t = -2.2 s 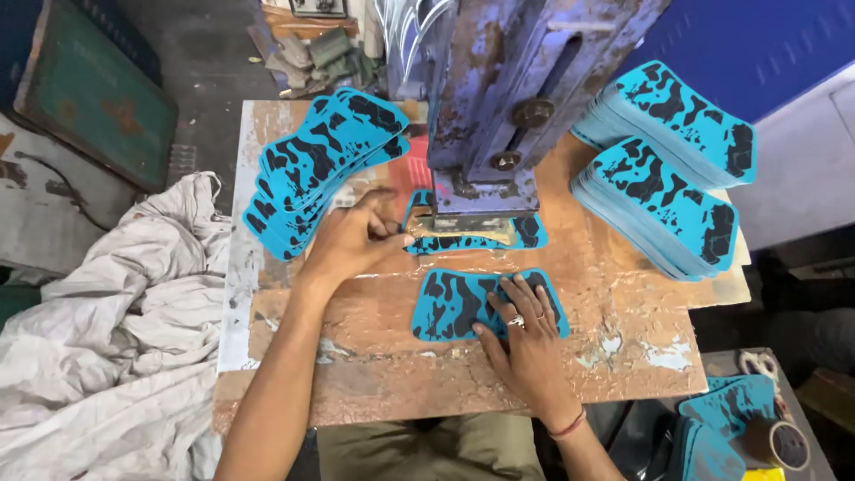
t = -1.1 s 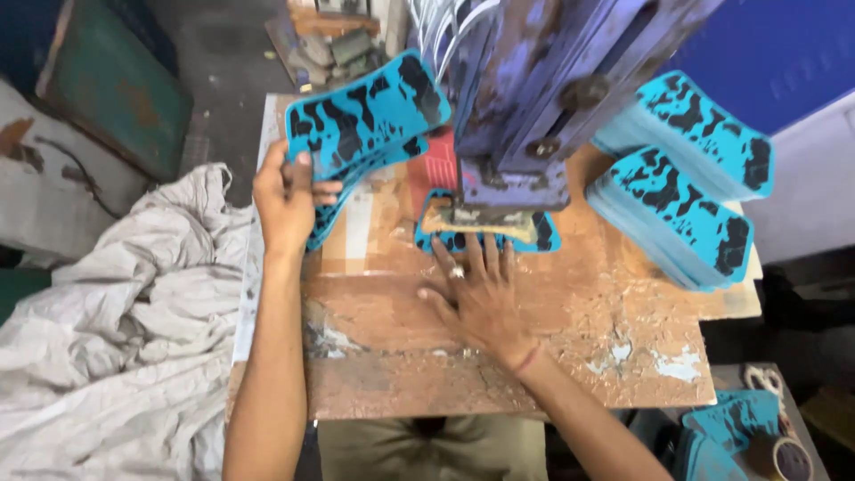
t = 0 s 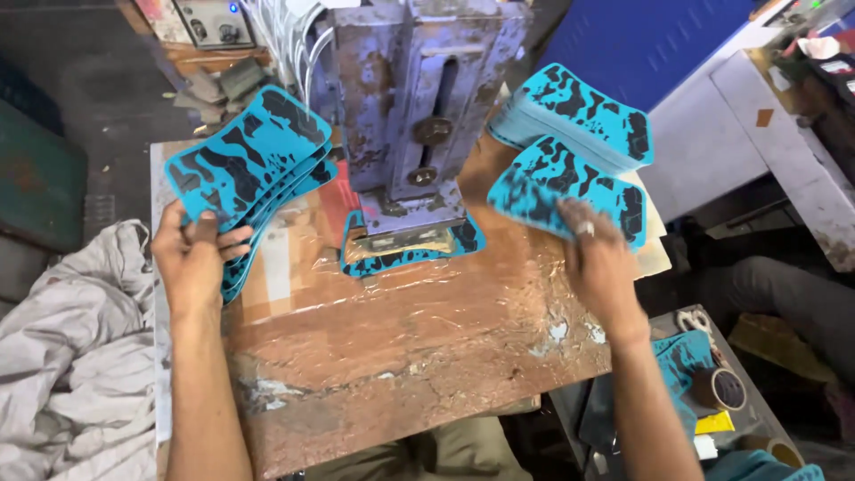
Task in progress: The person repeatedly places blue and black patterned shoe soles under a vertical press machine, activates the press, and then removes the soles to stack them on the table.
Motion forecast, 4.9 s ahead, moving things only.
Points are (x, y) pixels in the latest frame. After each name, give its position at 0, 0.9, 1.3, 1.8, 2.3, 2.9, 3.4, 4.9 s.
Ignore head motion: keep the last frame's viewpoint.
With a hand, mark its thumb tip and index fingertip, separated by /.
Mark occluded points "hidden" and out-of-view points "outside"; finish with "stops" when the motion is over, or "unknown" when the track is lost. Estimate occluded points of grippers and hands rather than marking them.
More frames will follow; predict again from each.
blue and black patterned sole: (248, 158) (250, 177) (250, 177) hidden hidden hidden hidden hidden
blue and black patterned sole: (412, 247) (416, 237) (319, 199) (269, 165) (264, 158) (252, 152) (250, 179) hidden
blue and black patterned sole: (558, 207) (434, 319) (423, 284) (410, 247) (411, 245) (411, 245) (411, 245) (249, 158)
blue and black patterned sole: hidden (575, 193) (575, 193) (575, 193) (575, 193) (555, 211) (432, 313) (397, 249)
left hand: (203, 209)/(203, 195) (365, 264)/(348, 226) (278, 224)/(282, 211) (207, 207)/(217, 194) (199, 203)/(216, 202) (193, 203)/(204, 195) (325, 245)/(296, 206) (198, 204)/(207, 192)
right hand: (569, 237)/(561, 201) (409, 362)/(416, 312) (385, 377)/(386, 307) (367, 325)/(367, 270) (415, 381)/(409, 329) (567, 243)/(557, 215) (427, 341)/(436, 304) (356, 320)/(358, 260)

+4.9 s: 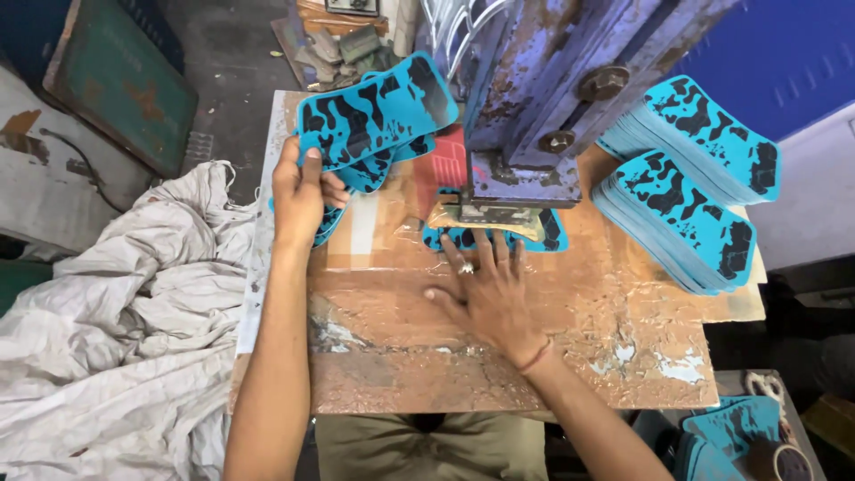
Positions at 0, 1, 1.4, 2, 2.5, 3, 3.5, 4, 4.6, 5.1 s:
stack of blue and black patterned soles: (353, 174) (353, 174) (377, 163) (387, 251) (424, 316) (424, 327) (429, 340) (332, 150) (363, 143) (348, 154)
blue and black patterned sole: (374, 114) (383, 139) (386, 136) (373, 256) hidden hidden hidden (332, 140) (368, 135) (348, 149)
blue and black patterned sole: (683, 214) (683, 214) (683, 214) (683, 214) (683, 214) (683, 214) (683, 214) (683, 214) (681, 223) (518, 322)
left hand: (314, 148)/(322, 139) (331, 168)/(292, 157) (359, 166)/(291, 154) (312, 278)/(283, 237) (363, 342)/(346, 279) (388, 353)/(362, 302) (399, 353)/(375, 316) (286, 145)/(273, 139) (352, 191)/(317, 118) (350, 159)/(308, 111)
right hand: (427, 292)/(443, 236) (472, 368)/(482, 324) (472, 365)/(482, 323) (468, 371)/(508, 300) (474, 329)/(507, 272) (438, 346)/(454, 279) (442, 342)/(462, 305) (494, 368)/(510, 340) (673, 267)/(689, 237) (513, 366)/(525, 332)

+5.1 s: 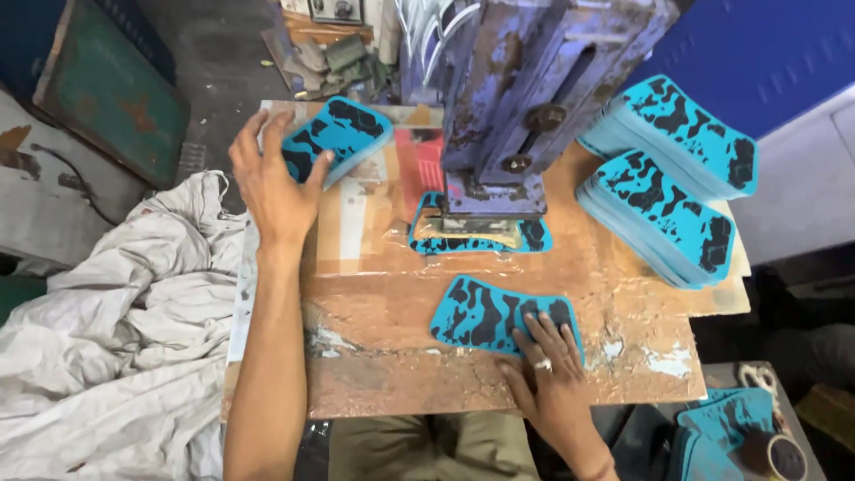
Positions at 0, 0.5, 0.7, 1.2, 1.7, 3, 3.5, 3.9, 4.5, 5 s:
blue and black patterned sole: (480, 232) (480, 232) (481, 235) (480, 247) (371, 132) (315, 148) (321, 152) stops
blue and black patterned sole: (505, 321) (487, 311) (486, 315) (488, 318) (482, 235) (483, 233) (483, 233) (483, 233) (432, 214) (363, 131)
blue and black patterned sole: (664, 210) (664, 210) (664, 210) (664, 210) (664, 210) (662, 211) (616, 262) (652, 244) (537, 340) (481, 264)
left hand: (334, 167)/(289, 121) (412, 252)/(386, 239) (430, 254)/(422, 209) (424, 269)/(428, 257) (327, 158)/(328, 164) (277, 179)/(255, 186) (353, 168)/(330, 138) (425, 254)/(409, 203) (385, 230)/(386, 212) (332, 165)/(326, 140)
right hand: (503, 365)/(514, 331) (483, 339)/(496, 321) (455, 358)/(468, 317) (433, 405)/(449, 339) (426, 294)/(441, 241) (636, 239)/(668, 205) (591, 296)/(598, 268) (628, 278)/(674, 246) (580, 329)/(583, 307) (423, 339)/(442, 277)

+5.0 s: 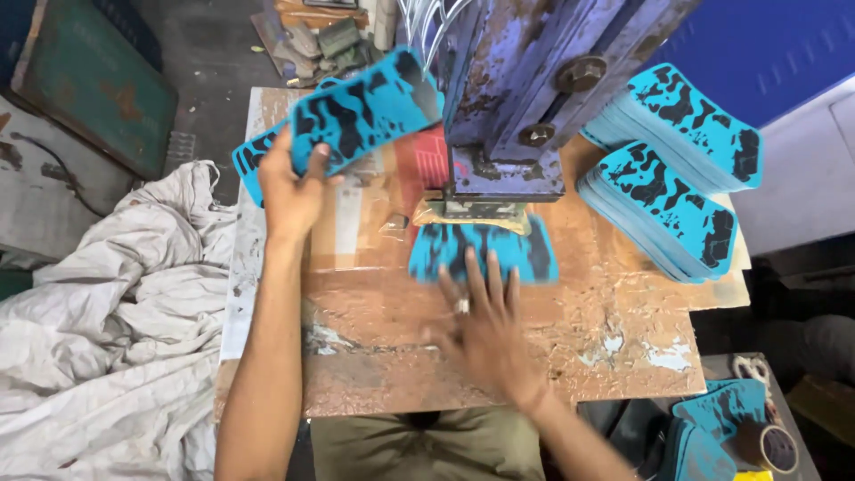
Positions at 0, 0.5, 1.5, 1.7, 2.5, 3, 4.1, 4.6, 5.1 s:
blue and black patterned sole: (365, 111) (315, 127) (315, 133) (315, 133) (315, 133) (315, 133) hidden hidden hidden
blue and black patterned sole: (484, 253) (480, 226) (481, 226) (481, 226) (481, 217) (400, 181) (345, 100) (309, 116) (312, 136)
blue and black patterned sole: (667, 200) (667, 200) (656, 206) (567, 291) (618, 282) (491, 324) (476, 222) stops
blue and black patterned sole: hidden hidden hidden hidden (600, 291) (624, 311) (624, 311) (564, 315) (487, 290)
left hand: (329, 149)/(323, 123) (295, 156)/(232, 96) (321, 180)/(292, 140) (326, 186)/(300, 143) (424, 233)/(423, 200) (359, 187)/(354, 173) (281, 138)/(284, 124) (262, 147)/(255, 130) (407, 220)/(384, 211)
right hand: (424, 329)/(444, 265) (423, 293)/(435, 238) (658, 254)/(662, 224) (603, 334)/(595, 305) (615, 334)/(626, 314) (430, 400)/(460, 337) (448, 360)/(454, 311) (526, 338)/(541, 306) (454, 328)/(456, 299)

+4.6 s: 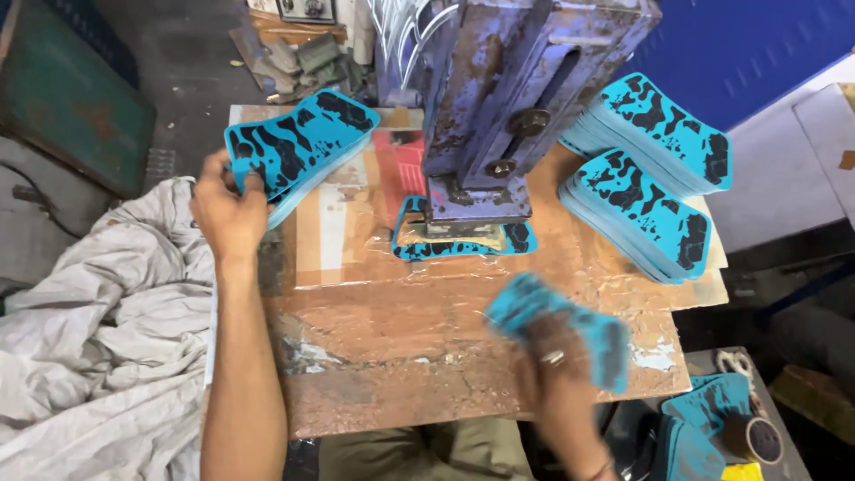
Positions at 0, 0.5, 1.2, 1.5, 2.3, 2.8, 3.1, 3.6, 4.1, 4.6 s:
blue and black patterned sole: (301, 140) (304, 161) (304, 161) (304, 161) hidden hidden hidden hidden hidden hidden
blue and black patterned sole: (465, 237) (465, 237) (386, 179) (347, 140) (336, 111) (310, 148) (310, 159) (310, 159) (310, 159) hidden
blue and black patterned sole: (557, 331) (480, 309) (475, 282) (465, 246) (476, 242) (476, 242) (476, 242) (472, 237) (381, 181) (326, 120)
blue and black patterned sole: (643, 210) (643, 210) (643, 210) (643, 210) (643, 210) (642, 241) (500, 321) (483, 320) (479, 254) (468, 244)
left hand: (254, 172)/(247, 155) (399, 241)/(376, 233) (348, 200)/(351, 187) (296, 167)/(300, 154) (283, 154)/(289, 149) (257, 180)/(229, 161) (352, 175)/(334, 152) (421, 256)/(415, 216) (325, 191)/(326, 185) (260, 156)/(267, 147)
right hand: (521, 354)/(534, 323) (449, 347)/(450, 318) (418, 369)/(432, 302) (402, 311)/(416, 252) (487, 353)/(490, 308) (643, 284)/(643, 263) (488, 363)/(496, 338) (439, 379)/(450, 333) (422, 314)/(439, 257) (430, 355)/(438, 298)

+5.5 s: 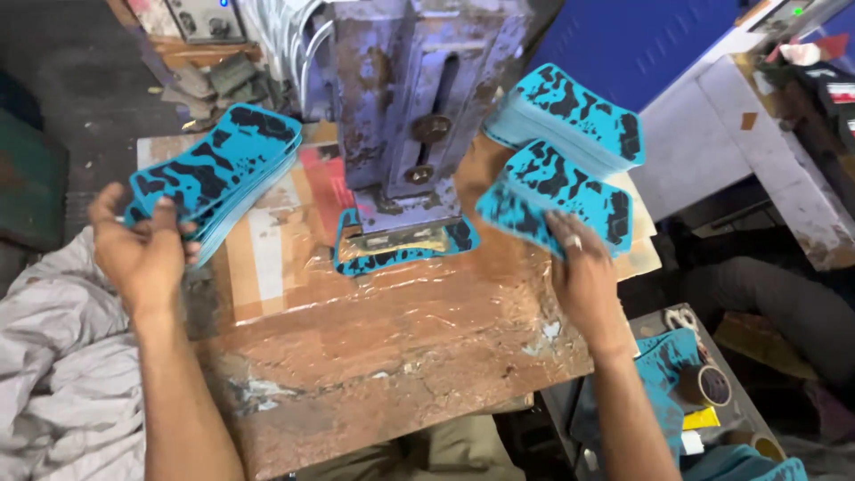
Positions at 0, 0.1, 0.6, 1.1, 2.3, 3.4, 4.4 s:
blue and black patterned sole: (216, 164) (214, 181) (214, 181) (214, 181) hidden hidden hidden
blue and black patterned sole: (406, 246) (406, 246) (406, 246) (409, 253) (220, 170) (197, 193) (197, 193)
blue and black patterned sole: (541, 220) (503, 275) (433, 320) (430, 326) (408, 249) (408, 249) (261, 169)
blue and black patterned sole: hidden (567, 192) (567, 192) (567, 192) (567, 192) (436, 318) (399, 248)
left hand: (165, 199)/(134, 184) (152, 204)/(101, 193) (335, 266)/(312, 221) (361, 286)/(367, 263) (228, 223)/(167, 187) (345, 261)/(318, 253) (210, 197)/(211, 179)
right hand: (556, 254)/(551, 214) (525, 303)/(523, 264) (427, 342)/(432, 309) (385, 425)/(390, 358) (410, 384)/(409, 333) (429, 342)/(439, 326) (354, 324)/(356, 263)

